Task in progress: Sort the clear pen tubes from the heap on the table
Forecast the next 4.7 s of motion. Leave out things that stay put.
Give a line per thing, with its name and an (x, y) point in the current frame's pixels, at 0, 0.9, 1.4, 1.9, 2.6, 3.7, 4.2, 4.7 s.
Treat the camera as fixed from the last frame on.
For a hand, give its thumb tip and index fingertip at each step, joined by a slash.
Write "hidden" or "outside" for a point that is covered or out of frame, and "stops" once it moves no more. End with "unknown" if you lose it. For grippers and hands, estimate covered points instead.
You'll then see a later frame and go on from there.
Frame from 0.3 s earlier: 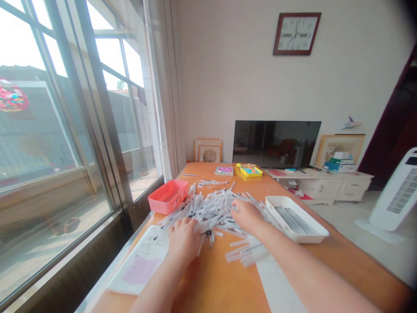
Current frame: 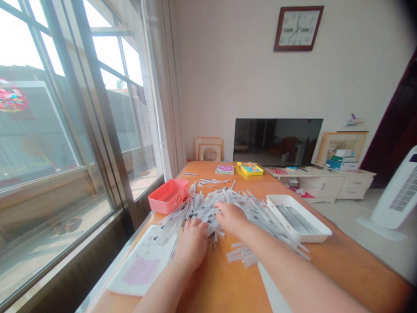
clear pen tube: hidden hidden hidden (207, 235) (202, 228) (206, 230) (224, 230) (225, 231)
left hand: (204, 235)/(211, 229) (215, 242)/(215, 227) (213, 243)/(213, 227) (208, 236)/(211, 232) (199, 229)/(203, 226) (213, 228)/(213, 230) (227, 228)/(225, 229) (233, 234)/(232, 241)
right hand: (219, 213)/(215, 207) (243, 219)/(240, 218) (249, 222)/(245, 220) (237, 220)/(233, 218) (232, 207)/(229, 206) (258, 216)/(251, 217) (245, 227)/(237, 226) (258, 218)/(250, 218)

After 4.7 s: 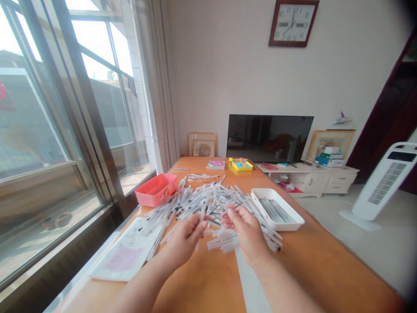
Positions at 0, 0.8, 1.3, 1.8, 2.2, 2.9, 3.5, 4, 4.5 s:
clear pen tube: (201, 221) (214, 227) (215, 227) (212, 228) (205, 222) (189, 217) (183, 212) stops
left hand: (208, 224)/(208, 230) (213, 235)/(208, 246) (214, 236)/(207, 246) (213, 235)/(206, 245) (207, 227)/(202, 237) (192, 214)/(194, 218) (188, 211)/(191, 208) stops
right hand: (232, 208)/(227, 209) (227, 211)/(224, 211) (232, 209)/(233, 199) (223, 217)/(216, 211) (223, 223)/(217, 208) (210, 223)/(209, 226) (206, 223)/(201, 222) (210, 222)/(208, 221) (200, 225)/(203, 227)

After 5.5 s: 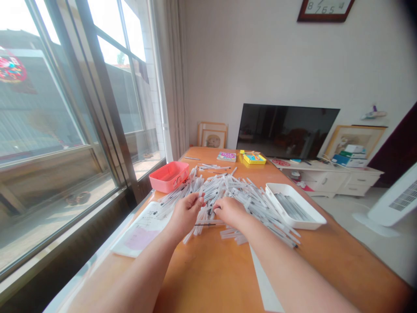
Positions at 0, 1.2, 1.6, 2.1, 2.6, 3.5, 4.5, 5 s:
clear pen tube: (199, 200) (223, 213) (229, 215) (231, 216) (231, 216) (237, 211) (241, 210) (242, 211)
thin black pen refill: (214, 210) (236, 204) (237, 208) (236, 213) (234, 214) hidden hidden hidden
left hand: (205, 198)/(207, 198) (227, 219)/(224, 227) (230, 222)/(231, 228) (229, 222)/(232, 228) (229, 223)/(232, 229) (233, 218)/(235, 224) (241, 216)/(240, 224) (242, 216)/(241, 224)
right hand: (218, 211)/(214, 212) (241, 208)/(240, 206) (241, 212)/(240, 210) (241, 214)/(238, 213) (240, 214)/(238, 214) (242, 204)/(245, 215) (248, 199)/(247, 209) (248, 198)/(248, 210)

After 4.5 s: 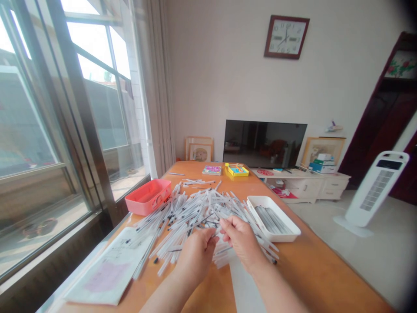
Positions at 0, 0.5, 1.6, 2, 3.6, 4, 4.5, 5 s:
clear pen tube: (217, 232) (218, 233) (219, 232) (219, 233) (241, 220) (240, 222) (234, 227) (233, 226)
left hand: (217, 239)/(216, 248) (218, 239)/(217, 247) (221, 239)/(219, 248) (219, 240)/(216, 250) (189, 221)/(190, 217) (202, 237)/(205, 239) (201, 236)/(201, 240) (198, 231)/(200, 234)
right hand: (223, 220)/(223, 230) (223, 219)/(224, 231) (225, 218)/(222, 225) (223, 220)/(223, 232) (237, 213)/(238, 219) (238, 213)/(238, 219) (234, 219)/(236, 222) (235, 218)/(233, 216)

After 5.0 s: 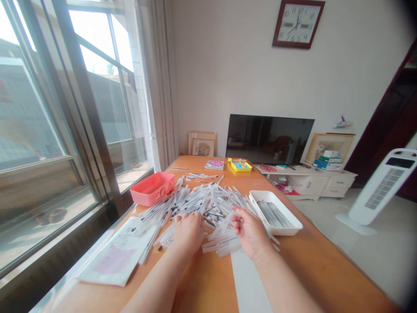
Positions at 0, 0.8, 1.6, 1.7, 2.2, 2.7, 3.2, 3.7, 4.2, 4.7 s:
clear pen tube: (235, 217) (213, 218) (209, 221) (209, 221) (205, 221) (203, 222) (204, 223) (206, 221) (210, 221) (273, 206)
left hand: (200, 221)/(202, 225) (197, 207)/(197, 202) (190, 204)/(190, 202) (192, 204)/(192, 203) (196, 206)/(198, 207) (195, 205)/(196, 206) (196, 207)/(197, 207) (194, 206)/(194, 205) (195, 205)/(193, 202) (192, 204)/(189, 203)
right hand: (236, 209)/(234, 208) (219, 221)/(214, 218) (218, 225)/(212, 221) (217, 224)/(211, 222) (209, 227)/(203, 223) (210, 229)/(202, 222) (209, 229)/(201, 223) (214, 220)/(207, 223) (221, 225)/(222, 232) (276, 209)/(275, 213)

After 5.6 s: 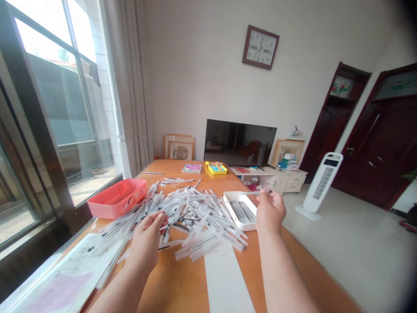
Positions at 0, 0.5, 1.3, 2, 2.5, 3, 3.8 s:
clear pen tube: (255, 193) (248, 198) (240, 208) hidden hidden hidden hidden
clear pen tube: hidden hidden hidden hidden (199, 228) (199, 228) (200, 216)
left hand: (168, 212)/(166, 213) (166, 212)/(165, 213) (166, 212)/(165, 213) (155, 211)/(155, 212) (151, 210)/(151, 211) (172, 219)/(172, 221) (186, 225)/(189, 223)
right hand: (264, 189)/(264, 189) (245, 190)/(244, 192) (242, 202)/(241, 203) (205, 229)/(201, 228) (205, 229)/(197, 225) (201, 228)/(196, 222) (201, 213)/(203, 213)

